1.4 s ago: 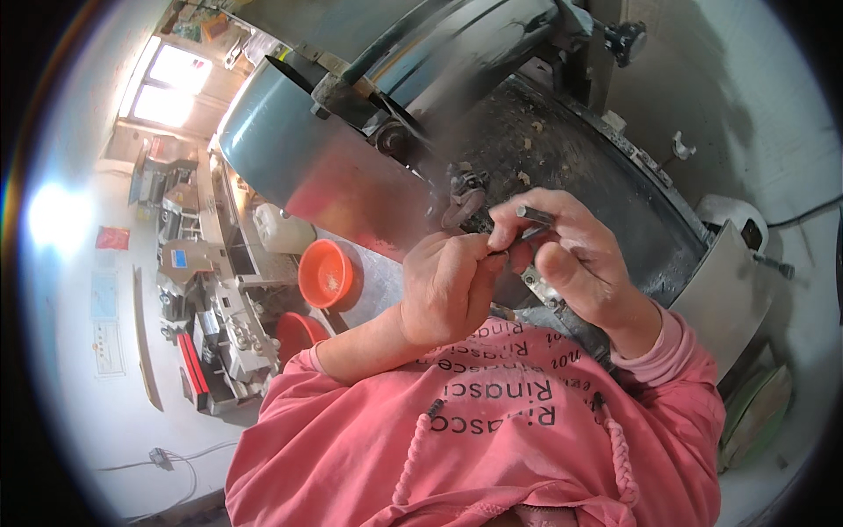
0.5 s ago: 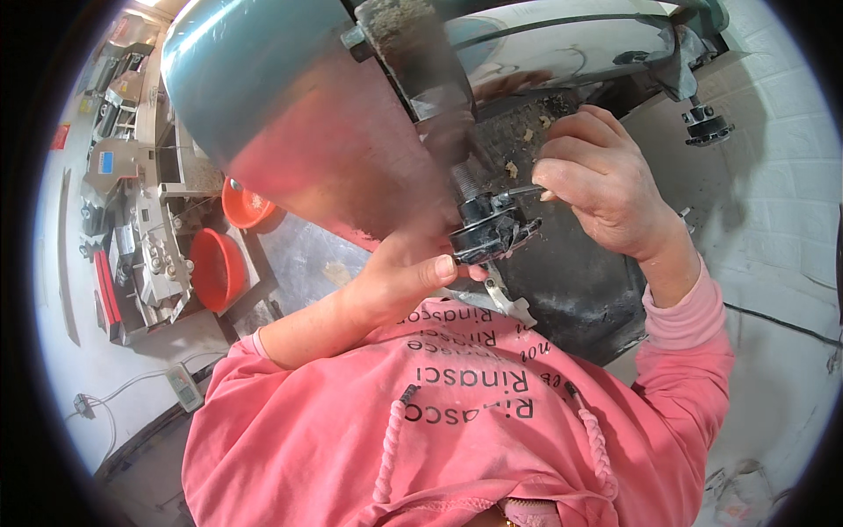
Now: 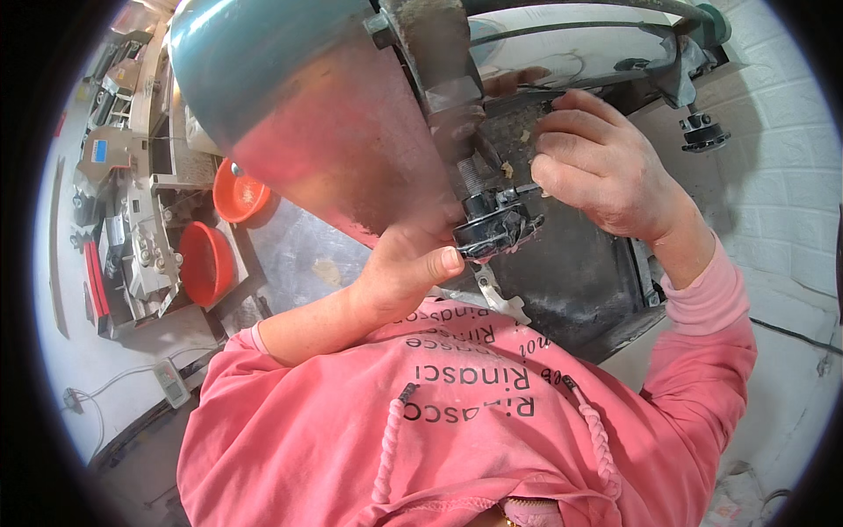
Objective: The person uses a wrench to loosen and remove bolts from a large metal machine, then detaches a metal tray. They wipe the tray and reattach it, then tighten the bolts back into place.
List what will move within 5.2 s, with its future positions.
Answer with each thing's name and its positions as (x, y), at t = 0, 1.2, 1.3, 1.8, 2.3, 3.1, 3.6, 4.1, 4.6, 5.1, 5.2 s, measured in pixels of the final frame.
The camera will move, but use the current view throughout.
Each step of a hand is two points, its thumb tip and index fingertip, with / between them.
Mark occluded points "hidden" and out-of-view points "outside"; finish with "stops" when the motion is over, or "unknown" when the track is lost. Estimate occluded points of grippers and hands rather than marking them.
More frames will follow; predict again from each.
metal hex key: (529, 188) (569, 196) (574, 199) (589, 221) (602, 244) (605, 194) (524, 198) (509, 208) (502, 208) (496, 206) (494, 208)
black adjustment knob with dial: (495, 228) (498, 231) (498, 231) (516, 238) (532, 237) (530, 236) (504, 217) (514, 218) (523, 213) (511, 224) (514, 222)
left hand: (461, 262)/(493, 220) (483, 262)/(506, 221) (487, 262)/(509, 221) (501, 270)/(517, 233) (518, 269)/(528, 235) (504, 245)/(537, 210) (462, 247)/(501, 209) (438, 262)/(472, 220) (439, 256)/(476, 216) (431, 256)/(460, 221) (431, 255)/(463, 221)
right hand: (556, 184)/(549, 169) (575, 198)/(567, 200) (576, 197)/(572, 207) (597, 194)/(596, 248) (606, 185)/(614, 258) (622, 196)/(615, 218) (545, 196)/(517, 200) (524, 207)/(498, 208) (521, 201)/(492, 222) (514, 200)/(501, 238) (509, 202)/(496, 230)

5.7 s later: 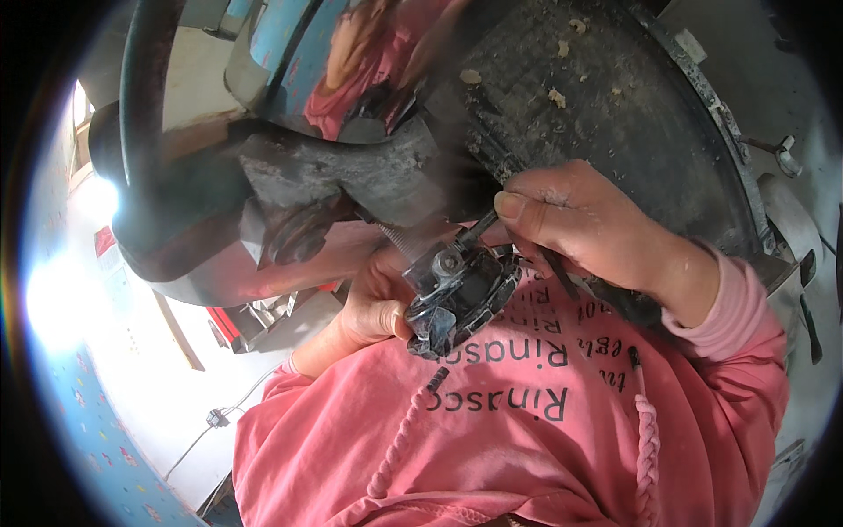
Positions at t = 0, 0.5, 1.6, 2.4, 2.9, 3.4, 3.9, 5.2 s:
metal hex key: (486, 221) (509, 212) (487, 223) (522, 206) (593, 268) (643, 320) (676, 359) (768, 408)
black adjustment knob with dial: (461, 296) (460, 294) (458, 299) (419, 315) (429, 309) (431, 314) (414, 317) (414, 317)
left hand: (395, 329)/(463, 225) (376, 337)/(469, 226) (384, 333)/(475, 234) (424, 355)/(486, 255) (464, 347)/(495, 277) (438, 335)/(491, 252) (428, 237)/(485, 177) (594, 232)/(525, 185)
right hand: (501, 209)/(528, 245) (523, 204)/(513, 241) (501, 220)/(485, 230) (528, 183)/(506, 247) (541, 163)/(526, 232) (545, 163)/(548, 234) (669, 364)/(653, 348) (761, 415)/(761, 410)

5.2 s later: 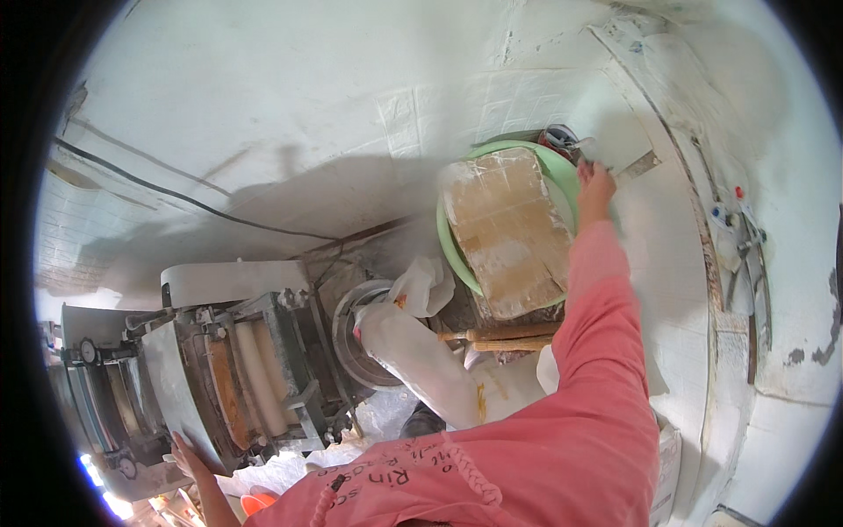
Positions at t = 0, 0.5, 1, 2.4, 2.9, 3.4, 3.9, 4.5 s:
large metal tray: (138, 395) (138, 395) (138, 395) (138, 395) (138, 395) (161, 471) (275, 465) (372, 423)
left hand: (174, 431)/(173, 439) (174, 443)/(173, 446) (188, 392)/(159, 333) (227, 462)/(226, 459) (237, 446)/(235, 443) (222, 480)/(219, 476) (219, 487)/(212, 484) (214, 501)/(209, 501)
right hand: (593, 161)/(590, 162) (547, 148)/(479, 131) (162, 348)/(143, 341) (495, 393)/(500, 394) (317, 416)/(312, 409) (254, 448)/(250, 439) (432, 431)/(439, 409) (639, 382)/(640, 377)

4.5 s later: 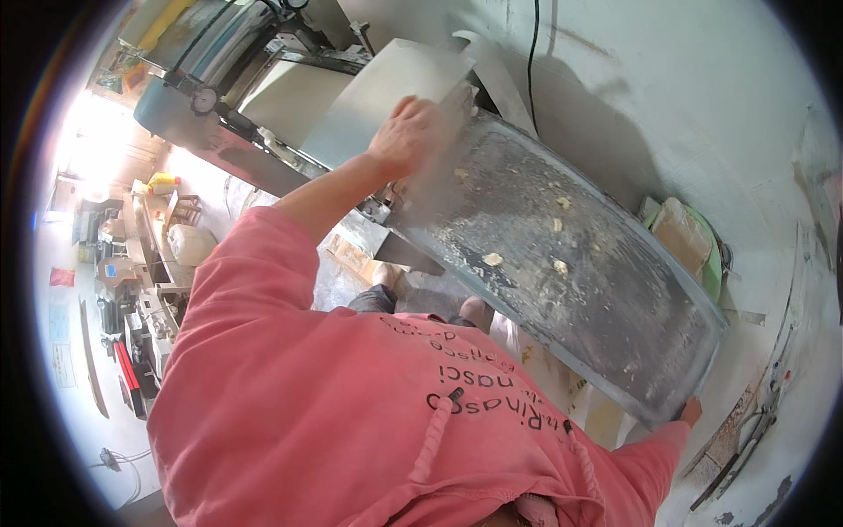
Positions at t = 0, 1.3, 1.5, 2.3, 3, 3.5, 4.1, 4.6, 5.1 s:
large metal tray: (560, 257) (255, 307) (207, 344) (234, 381) (295, 252) (347, 264) (507, 317) (721, 220) (732, 122)
left hand: (438, 149)/(438, 142) (222, 360)/(225, 342) (204, 407)/(208, 392) (276, 416)/(276, 410) (317, 327)/(321, 328) (341, 320)/(347, 323) (420, 332)/(421, 335) (653, 277)/(649, 294) (622, 118)/(613, 96)
right hand: (690, 393)/(687, 395) (643, 430)/(650, 418) (604, 396)/(625, 373) (550, 90)/(551, 90) (308, 176)/(294, 156) (486, 162)/(438, 129) (598, 310)/(586, 303) unknown

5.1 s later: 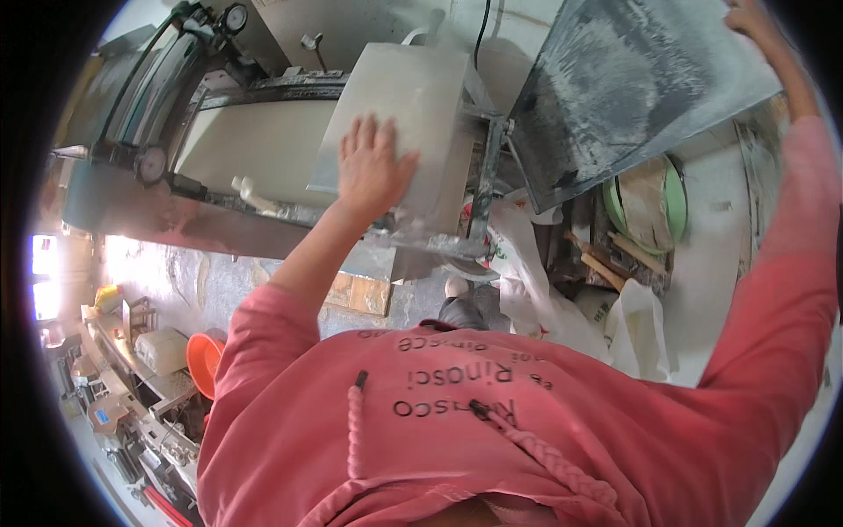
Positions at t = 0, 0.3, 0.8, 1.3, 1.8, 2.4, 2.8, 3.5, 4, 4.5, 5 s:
black adjustment knob with dial: (150, 165) (150, 165) (150, 165) (150, 165) (150, 165) (150, 165) (150, 165) (107, 263) (87, 264) stops
black adjustment knob with dial: (234, 18) (234, 18) (234, 18) (234, 18) (234, 18) (234, 18) (197, 59) (172, 78) (158, 86) (140, 106) (146, 93)
large metal tray: (632, 86) (584, 42) outside (533, 51) (501, 87) stops
left hand: (415, 149)/(393, 118) (393, 177)/(368, 136) (384, 190)/(350, 151) (370, 200)/(336, 159) (376, 201)/(356, 175) (158, 353)/(169, 332) (129, 268)/(147, 253) (106, 264)/(121, 256) (94, 286)/(108, 257) stops
right hand: (724, 26)/(722, 8) (635, 10)/(633, 1) outside (591, 56)/(591, 52) (585, 45)/(587, 33) outside (172, 56)/(186, 63) (148, 90)/(165, 76) (138, 108)/(156, 80) (147, 125)/(127, 91) (133, 123)/(153, 76)

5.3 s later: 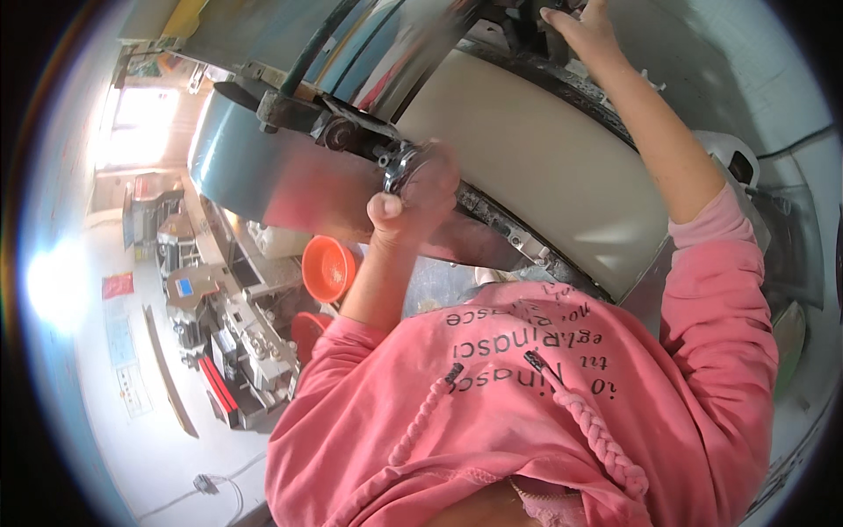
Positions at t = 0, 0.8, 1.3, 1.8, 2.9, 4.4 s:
black adjustment knob with dial: (566, 7) (564, 0) outside outside stops
left hand: (391, 206)/(443, 145) (402, 132)/(428, 156) (388, 194)/(419, 154) (383, 209)/(393, 203) (296, 9)/(306, 6) (541, 259)/(552, 244)
right hand: (544, 14)/outside outside outside (568, 14)/outside outside (703, 345)/(691, 339)

